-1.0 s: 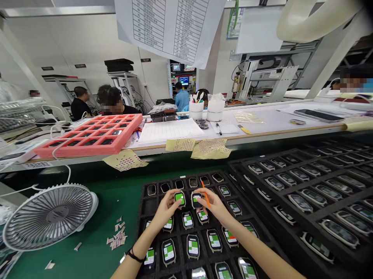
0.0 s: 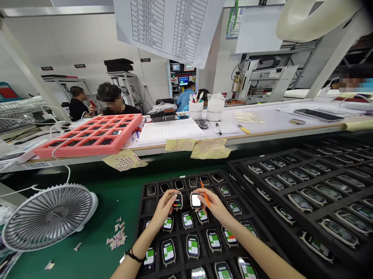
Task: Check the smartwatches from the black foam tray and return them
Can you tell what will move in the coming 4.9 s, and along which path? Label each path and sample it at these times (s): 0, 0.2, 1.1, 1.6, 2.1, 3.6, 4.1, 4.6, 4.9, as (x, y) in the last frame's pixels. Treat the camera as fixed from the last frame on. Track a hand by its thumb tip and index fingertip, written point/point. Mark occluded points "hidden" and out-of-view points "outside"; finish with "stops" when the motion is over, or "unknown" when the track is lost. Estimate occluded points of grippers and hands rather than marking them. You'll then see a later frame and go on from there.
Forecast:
orange stick tool: (206, 195) (204, 195) (205, 196) (206, 195) (206, 195) (199, 199) (195, 207) stops
silver smartwatch body: (178, 201) (177, 199) (178, 200) (177, 200) (177, 200) (187, 210) (185, 216) (184, 219) (185, 222)
silver smartwatch body: (196, 201) (193, 199) (197, 200) (198, 200) (200, 200) (193, 202) (191, 215) (191, 218) (192, 220)
left hand: (177, 194)/(179, 194) (178, 195)/(179, 192) (179, 195)/(180, 193) (178, 195)/(180, 193) (179, 197)/(179, 193) (183, 214)/(191, 200) (184, 220)/(192, 203) (188, 226)/(194, 207) (189, 229)/(196, 210)
right hand: (197, 196)/(193, 193) (195, 203)/(192, 193) (194, 204)/(194, 194) (198, 195)/(195, 193) (195, 201)/(196, 195) (192, 200)/(188, 196) (189, 213)/(183, 204) (191, 221)/(183, 205) (189, 225)/(184, 209)

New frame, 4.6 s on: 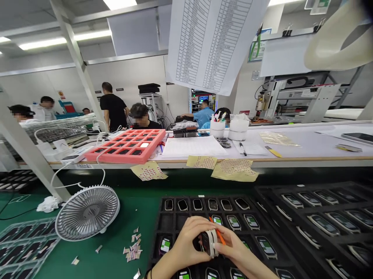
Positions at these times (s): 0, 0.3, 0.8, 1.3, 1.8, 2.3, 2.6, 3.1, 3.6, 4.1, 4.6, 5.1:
orange stick tool: (218, 232) (217, 232) (233, 215) (239, 225) (237, 225) (238, 226) (235, 227) (242, 226) (226, 224) stops
silver smartwatch body: (206, 243) (206, 246) (198, 225) (199, 223) (199, 223) (201, 225) (199, 226) (200, 226) (200, 230) (201, 225) (197, 228) (201, 227)
silver smartwatch body: (213, 243) (215, 245) (203, 224) (204, 223) (204, 223) (206, 225) (205, 225) (206, 225) (210, 225) (210, 223) (206, 222) (213, 225)
left hand: (209, 252)/(217, 230) (211, 256)/(220, 235) (205, 234)/(204, 215) (205, 233)/(202, 212) (204, 234)/(202, 213) (205, 235)/(204, 214) (205, 235)/(204, 214) (205, 234)/(206, 215) (211, 235)/(211, 215) (208, 234)/(215, 226) (207, 231)/(208, 214) (210, 235)/(215, 226)
right hand: (213, 246)/(204, 226) (212, 250)/(205, 231) (228, 209)/(216, 214) (240, 216)/(226, 227) (237, 219)/(225, 230) (236, 219)/(224, 230) (233, 221)/(221, 232) (233, 221)/(225, 230) (214, 227)/(227, 234) stops

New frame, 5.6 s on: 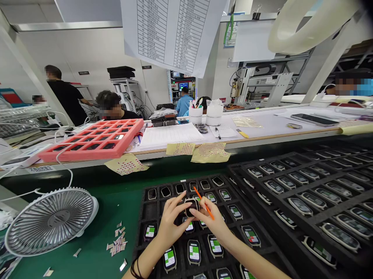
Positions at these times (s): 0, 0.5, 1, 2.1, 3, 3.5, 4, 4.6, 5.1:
orange stick tool: (204, 203) (205, 202) (174, 198) (214, 188) (207, 183) (204, 179) (201, 177) (203, 181) (204, 184)
silver smartwatch body: (181, 211) (173, 196) (151, 211) (149, 207) stops
silver smartwatch body: (192, 207) (193, 205) (166, 207) (165, 207) hidden hidden hidden hidden hidden
silver smartwatch body: (196, 201) (196, 201) (196, 201) (199, 201) (185, 189) (181, 186) (180, 184) (182, 188) (182, 189)
silver smartwatch body: (211, 198) (211, 198) (211, 198) (210, 197) (200, 189) (195, 185) (192, 183) (195, 187) (195, 188)
left hand: (189, 215)/(192, 205) (175, 204)/(170, 190) (152, 217)/(154, 208) (198, 209)/(198, 197) (184, 185)/(185, 183) (182, 183)/(181, 180) (180, 180)/(181, 179) (182, 186)/(182, 182) (184, 189)/(182, 183)
right hand: (192, 210)/(205, 212) (196, 205)/(206, 210) (165, 202)/(172, 203) (208, 189)/(205, 192) (201, 183)/(197, 183) (196, 183)/(193, 179) (192, 180)/(190, 177) (197, 184)/(193, 182) (196, 189)/(193, 182)

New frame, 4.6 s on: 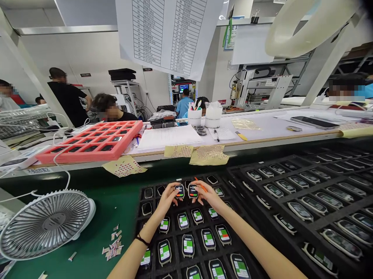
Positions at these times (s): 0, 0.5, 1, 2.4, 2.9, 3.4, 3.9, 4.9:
left hand: (179, 189)/(180, 185) (182, 192)/(180, 186) (181, 191)/(181, 186) (185, 196)/(180, 186) (180, 189)/(179, 190) (183, 195)/(180, 185) (178, 188)/(177, 189) (180, 191)/(181, 188)
right hand: (195, 187)/(191, 185) (194, 192)/(191, 185) (194, 191)/(191, 186) (193, 197)/(191, 187) (195, 189)/(194, 192) (194, 193)/(192, 188) (195, 192)/(192, 189) (194, 197)/(192, 189)

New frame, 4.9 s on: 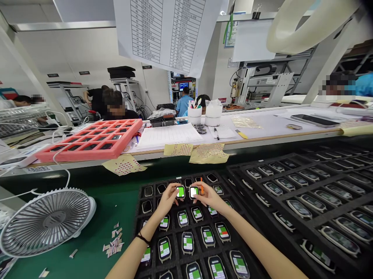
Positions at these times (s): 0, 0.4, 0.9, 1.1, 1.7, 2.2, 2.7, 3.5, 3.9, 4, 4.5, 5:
orange stick tool: (202, 187) (205, 187) (202, 187) (202, 187) (203, 188) (195, 192) (195, 196) (196, 197) (213, 180) (213, 180) (212, 186) (212, 189)
silver smartwatch body: (180, 191) (181, 190) (179, 191) (179, 190) (180, 191) (188, 198) (188, 203) (187, 203) (178, 195) (178, 195) (181, 197) (182, 198)
silver smartwatch body: (194, 191) (198, 192) (195, 191) (196, 191) (196, 191) (194, 197) (194, 202) (192, 200) (184, 192) (185, 193) (187, 195) (188, 196)
left hand: (180, 189)/(181, 186) (185, 194)/(181, 185) (184, 195)/(180, 185) (184, 194)/(180, 185) (185, 197)/(179, 185) (188, 204)/(190, 191) (188, 208)/(193, 194) (186, 208)/(194, 193) (185, 199)/(184, 186) (185, 199)/(183, 186) (187, 203)/(186, 188) (188, 204)/(186, 189)
right hand: (193, 195)/(192, 187) (196, 187)/(195, 187) (193, 197)/(193, 187) (194, 192)/(194, 187) (193, 199)/(194, 188) (193, 190)/(189, 190) (194, 199)/(186, 191) (191, 205)/(186, 193) (206, 179)/(198, 179) (208, 178)/(200, 180) (209, 181)/(199, 190) (207, 185)/(197, 191)

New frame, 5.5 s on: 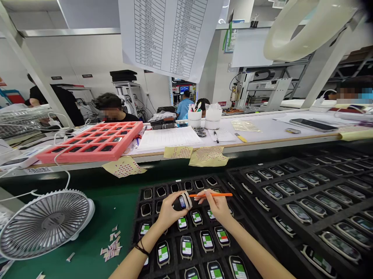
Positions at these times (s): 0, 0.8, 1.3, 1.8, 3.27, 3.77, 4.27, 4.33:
orange stick tool: (211, 195) (209, 196) (216, 192) (205, 196) (201, 190) (198, 195) (214, 188) (218, 188)
right hand: (205, 191)/(195, 197) (204, 192)/(193, 199) (207, 189)/(201, 195) (193, 198)/(204, 200) (194, 189)/(199, 194) (190, 193)/(193, 199) (209, 187)/(210, 191) (213, 186)/(213, 190)

